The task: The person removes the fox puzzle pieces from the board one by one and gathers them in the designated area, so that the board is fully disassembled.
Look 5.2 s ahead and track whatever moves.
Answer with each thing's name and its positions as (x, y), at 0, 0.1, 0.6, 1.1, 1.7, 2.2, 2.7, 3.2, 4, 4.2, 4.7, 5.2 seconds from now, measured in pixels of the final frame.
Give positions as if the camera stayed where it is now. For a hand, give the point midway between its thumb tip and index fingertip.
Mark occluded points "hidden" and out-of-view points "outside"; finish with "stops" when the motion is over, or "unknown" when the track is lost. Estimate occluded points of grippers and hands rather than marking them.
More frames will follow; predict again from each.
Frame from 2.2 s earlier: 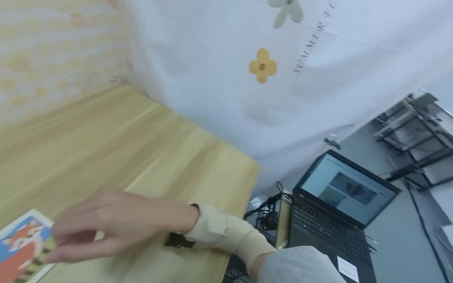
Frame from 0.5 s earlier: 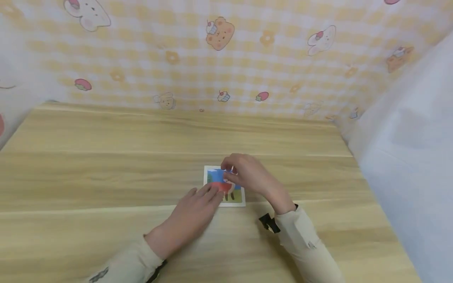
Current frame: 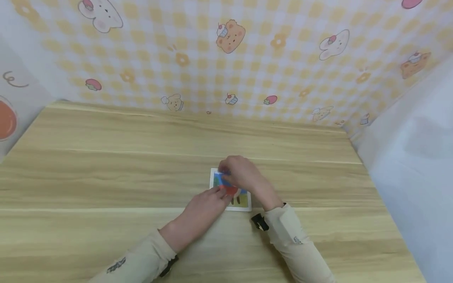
sky and treetop corner puzzle piece: (219, 178) (219, 178) (219, 178) (219, 178) (219, 177) (219, 178) (228, 165) (255, 161) (256, 167) stops
right hand: (218, 177) (218, 176) (218, 178) (218, 177) (217, 178) (218, 177) (229, 165) (256, 162) (256, 169) stops

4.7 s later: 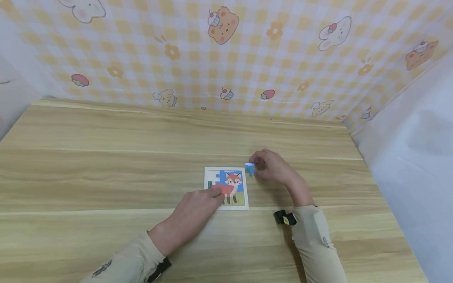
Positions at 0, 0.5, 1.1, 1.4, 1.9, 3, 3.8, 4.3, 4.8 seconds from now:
right hand: (250, 169) (249, 167) (222, 175) (218, 178) (218, 177) (224, 174) (227, 174) stops

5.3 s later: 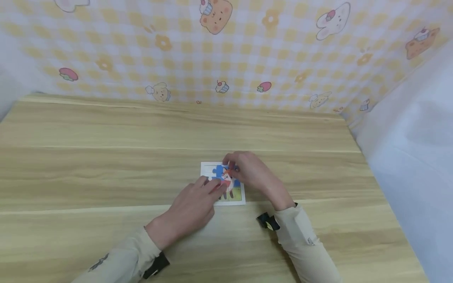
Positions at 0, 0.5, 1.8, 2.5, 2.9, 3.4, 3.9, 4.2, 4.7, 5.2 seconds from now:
sky and fox ear puzzle piece: (222, 171) (221, 171) (231, 155) (262, 148) (265, 160) (263, 161) stops
right hand: (224, 171) (224, 171) (233, 158) (268, 149) (269, 157) (266, 159) (266, 162) (266, 162) (267, 162) (266, 158)

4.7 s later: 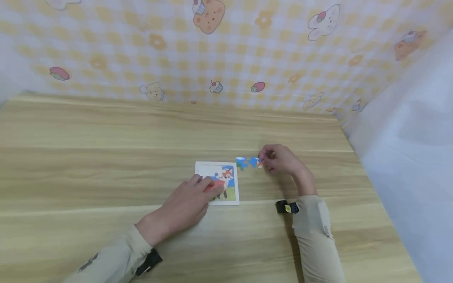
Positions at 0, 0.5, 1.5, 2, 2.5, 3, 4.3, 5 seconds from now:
fox head corner puzzle piece: (228, 171) (228, 171) (228, 171) (228, 171) (227, 173) (227, 173) (242, 163) (271, 161)
right hand: (261, 161) (260, 157) (256, 161) (229, 170) (222, 178) (224, 179) (242, 164) (271, 161)

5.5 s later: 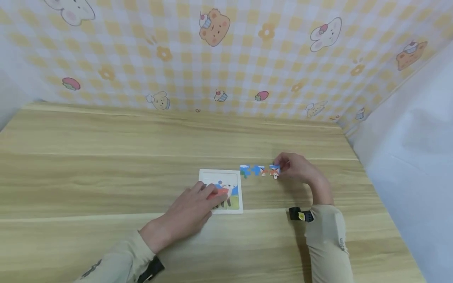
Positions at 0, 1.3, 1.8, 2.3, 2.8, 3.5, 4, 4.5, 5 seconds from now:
tree trunk and red fur puzzle piece: hidden (208, 188) (208, 191) (209, 191) (209, 190) (210, 190) (249, 171) (252, 185) (250, 186)
left hand: (216, 205) (207, 212) (209, 213) (211, 214) (210, 213) (210, 213) (211, 216) stops
right hand: (274, 172) (243, 174) (209, 191) (210, 191) (209, 190) (213, 188) (250, 171) (256, 185) (254, 186)

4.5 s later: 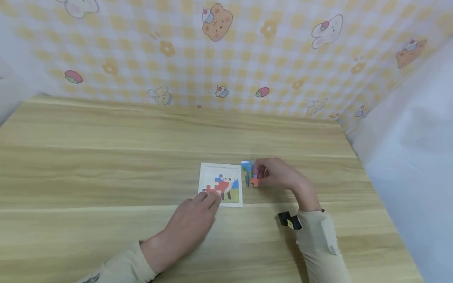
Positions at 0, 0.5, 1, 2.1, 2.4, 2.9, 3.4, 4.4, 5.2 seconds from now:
fox body center puzzle piece: (222, 184) (222, 184) (222, 184) (221, 184) (221, 183) (221, 182) (220, 182) (247, 168) (265, 177)
right hand: (256, 180) (254, 181) (254, 181) (222, 184) (222, 186) (222, 186) (221, 185) (249, 170) (268, 180)

